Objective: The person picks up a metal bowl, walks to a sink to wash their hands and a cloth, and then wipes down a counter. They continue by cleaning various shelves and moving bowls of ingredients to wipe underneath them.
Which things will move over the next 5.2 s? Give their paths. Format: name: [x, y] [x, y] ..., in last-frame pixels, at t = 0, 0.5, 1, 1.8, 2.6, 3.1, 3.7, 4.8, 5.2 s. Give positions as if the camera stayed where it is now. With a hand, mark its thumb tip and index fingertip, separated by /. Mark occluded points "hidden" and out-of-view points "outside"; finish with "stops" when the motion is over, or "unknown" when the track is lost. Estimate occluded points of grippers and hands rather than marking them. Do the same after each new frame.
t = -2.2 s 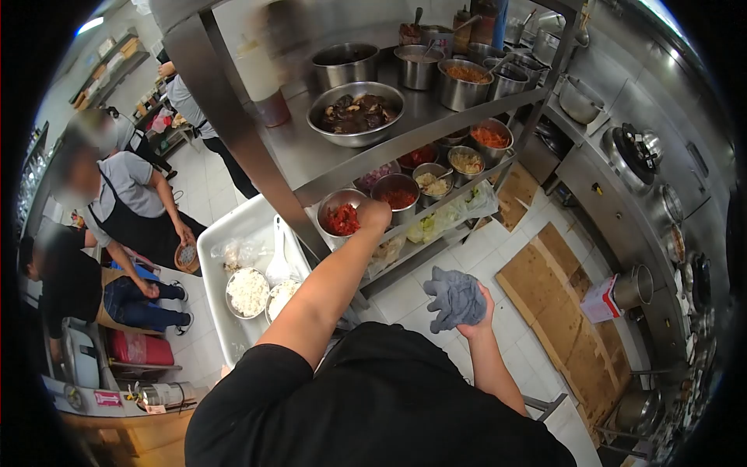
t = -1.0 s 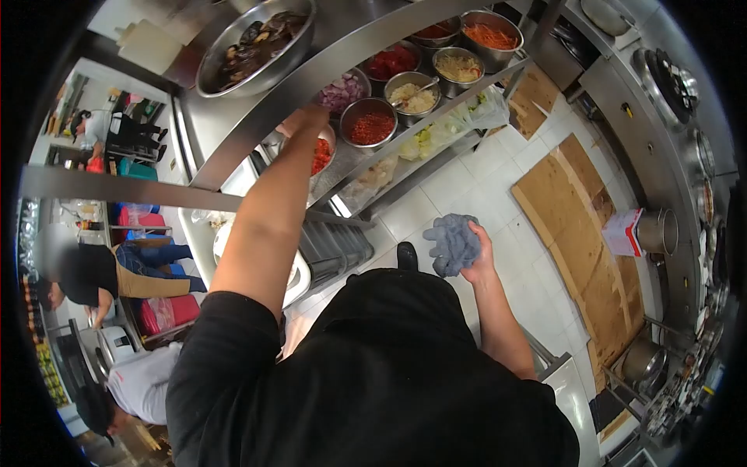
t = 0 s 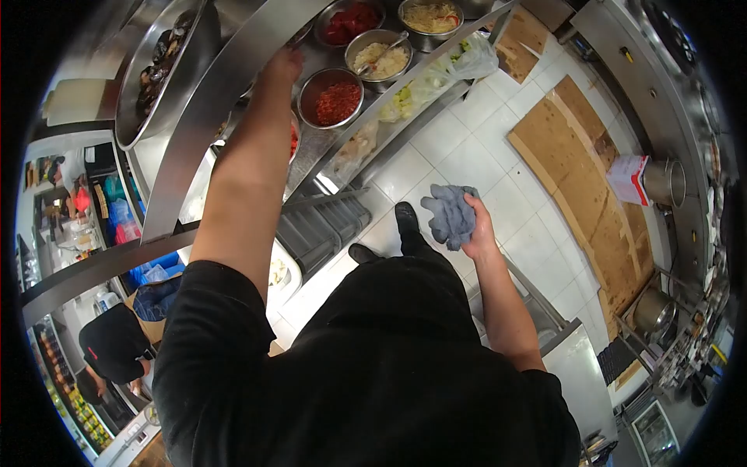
gray cleaning cloth: [451, 215] [439, 81] [376, 129] [412, 92] [435, 203] [517, 178] [498, 181] [491, 144] [522, 140]
small steel bowl of minced garlic: [379, 58] [379, 58] [379, 58] [379, 58] [444, 123] [437, 202] [472, 139] [449, 71] [376, 52]
small metal spoon: [388, 50] [388, 50] [388, 50] [388, 50] [456, 115] [453, 163] hidden hidden hidden
left hand: [282, 42]/[288, 45] [336, 185]/[338, 174] [315, 256]/[318, 252] [387, 120]/[386, 124] [411, 140]/[409, 146] [410, 186]/[407, 179] [438, 140]/[431, 141] [421, 85]/[420, 92] [366, 69]/[371, 77]
right hand: [468, 195]/[448, 193] [452, 63]/[435, 61] [379, 117]/[395, 91] [398, 58]/[418, 53] [453, 154]/[449, 161] [453, 184]/[475, 186] [498, 136]/[516, 137] [521, 92]/[484, 96] [545, 109]/[515, 111]

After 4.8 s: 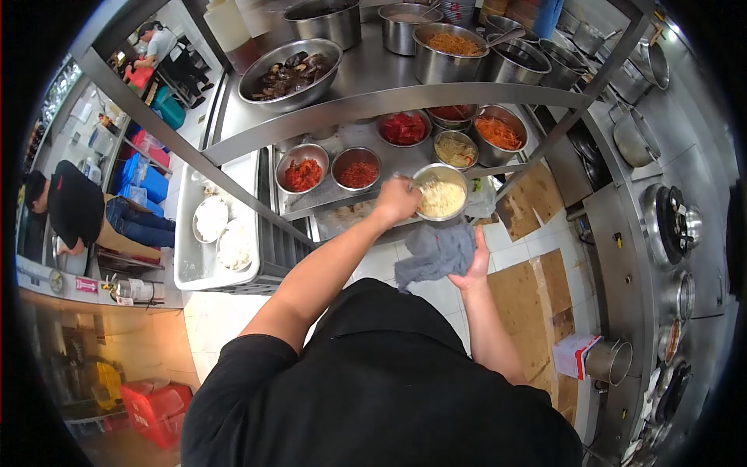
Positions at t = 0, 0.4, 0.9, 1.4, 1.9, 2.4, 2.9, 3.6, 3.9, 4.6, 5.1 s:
gray cleaning cloth: [439, 253] [464, 262] [452, 265] [409, 203] [398, 174] [405, 167] [422, 180] [427, 173] [447, 205] [239, 275] [239, 169]
small steel bowl of minced garlic: [440, 194] [404, 157] stops
small metal spoon: hidden hidden hidden [393, 183] hidden hidden hidden hidden [420, 159] stops
left hand: [415, 192]/[412, 197] [390, 164]/[390, 172] [395, 172]/[383, 178] [384, 177]/[392, 174] [388, 179]/[392, 169] [399, 171]/[395, 168] [417, 168]/[418, 165] [409, 166]/[410, 163] [402, 169]/[405, 157] [230, 268]/[235, 257] [240, 175]/[240, 168]
right hand: [478, 226]/[451, 219] [493, 246]/[469, 239] [477, 245]/[457, 241] [413, 176]/[407, 180] [401, 179]/[406, 168] [406, 176]/[414, 164] [440, 159]/[447, 165] [439, 160]/[456, 158] [470, 188]/[458, 180] [277, 208]/[274, 208] [369, 265]/[373, 270]

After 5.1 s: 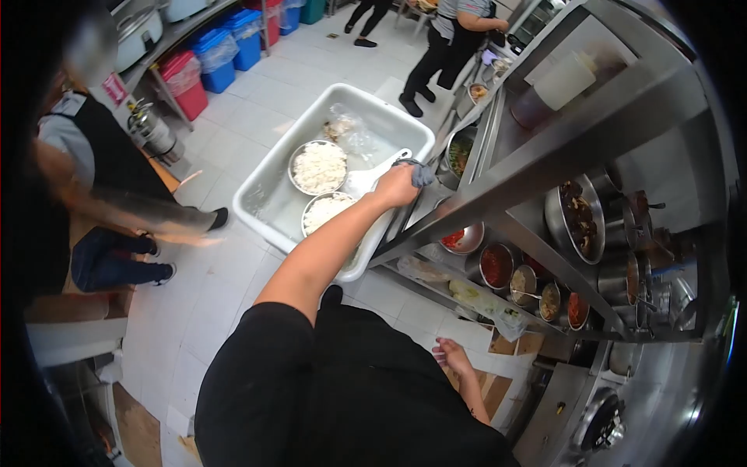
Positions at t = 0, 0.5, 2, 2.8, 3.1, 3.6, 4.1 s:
gray cleaning cloth: [418, 175] [419, 208] [448, 215] [419, 268] [534, 358] [641, 284] [598, 243]
wide steel bowl of dark mushrooms: [577, 219] [577, 219] [577, 219] [577, 219] [577, 219] [582, 217] [569, 166]
left hand: [415, 183]/[417, 174] [408, 204]/[416, 204] [483, 234]/[440, 205] [434, 294]/[442, 271] [498, 401]/[538, 392] [573, 167]/[560, 166] [541, 126]/[534, 125]
right hand: [442, 340]/[436, 341] [416, 373]/[414, 375] [431, 385]/[426, 389] [434, 360]/[428, 356] [552, 367]/[540, 340] [660, 272]/[637, 274] [575, 232]/[577, 243]

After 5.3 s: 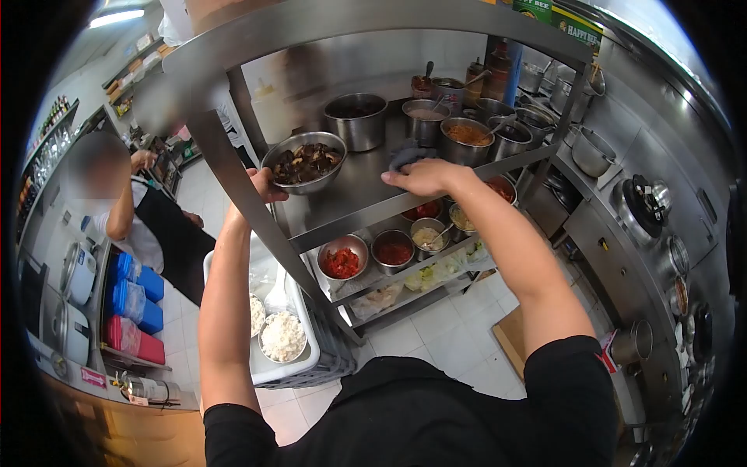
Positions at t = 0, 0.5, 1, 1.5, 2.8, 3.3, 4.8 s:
gray cleaning cloth: [409, 158] [415, 156] [423, 154] [309, 236] [426, 165] [470, 181] [321, 214]
wide steel bowl of dark mushrooms: [305, 162] [311, 162] [330, 156] [339, 157] stops
left hand: [267, 171]/[272, 175] [274, 163]/[280, 174] [298, 167]/[302, 181] [234, 182]/[241, 180] [255, 314]/[255, 315] [376, 309]/[372, 311] [282, 155]/[279, 178]
right hand: [387, 173]/[407, 172] [327, 205]/[357, 203] [427, 133]/[419, 125] [282, 235]/[285, 236] [430, 191]/[429, 164] [465, 197]/[468, 186] [326, 205]/[335, 212]

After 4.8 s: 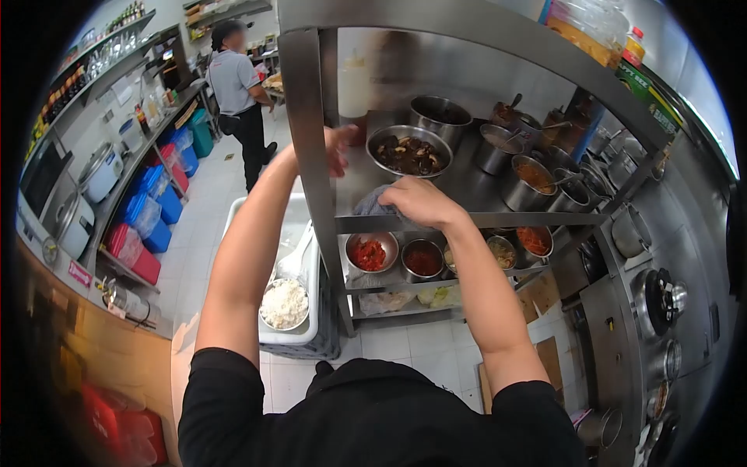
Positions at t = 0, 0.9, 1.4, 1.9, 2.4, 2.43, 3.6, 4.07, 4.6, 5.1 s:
gray cleaning cloth: [376, 203] [403, 200] [464, 187] [386, 215] [558, 230] [571, 231] [572, 205] [497, 199] [547, 198] [604, 243]
wide steel bowl of dark mushrooms: [410, 154] [371, 132] [376, 153] [407, 154] [414, 154] stops
steel pot of orange-brown seasoning with spoon: [530, 184] [530, 184] [530, 184] [530, 184] [530, 184] [530, 184] [506, 149] [446, 174] [472, 166] [503, 168]
left hand: [355, 131]/[344, 153] [326, 135]/[327, 138] [344, 148]/[346, 156] [373, 151]/[375, 162] [250, 211]/[255, 218] [253, 217]/[258, 225] [490, 125]/[477, 134] [410, 157]/[408, 171] [444, 149]/[441, 162] [495, 152]/[488, 162]
right hand: [386, 197]/[389, 206] [414, 198]/[419, 200] [472, 164]/[458, 166] [379, 251]/[375, 229] [550, 242]/[559, 227] [560, 247]/[571, 235] [582, 192]/[579, 172] [513, 203]/[513, 198] [572, 185]/[553, 180] [609, 233]/[609, 225]

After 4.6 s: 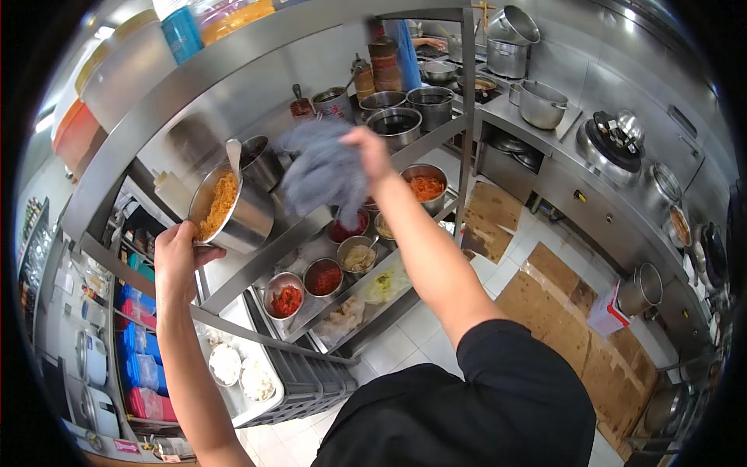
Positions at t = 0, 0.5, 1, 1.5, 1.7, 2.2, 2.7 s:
gray cleaning cloth: [323, 170] [481, 140] [451, 146] [368, 198] [268, 281] [192, 370] [198, 231]
steel pot of orange-brown seasoning with spoon: [231, 209] [292, 171] [315, 172] [328, 163] stops
left hand: [190, 225]/[206, 228] [259, 172]/[269, 181] [288, 174]/[293, 183] [286, 195]/[282, 186] [257, 306]/[237, 292] [160, 370]/[171, 353] [198, 223]/[201, 224]
right hand: [340, 135]/[318, 149] [479, 128]/[475, 120] [441, 132]/[460, 117] [351, 221]/[360, 181] [291, 300]/[266, 264] [252, 351]/[235, 324] [338, 366]/[335, 342]

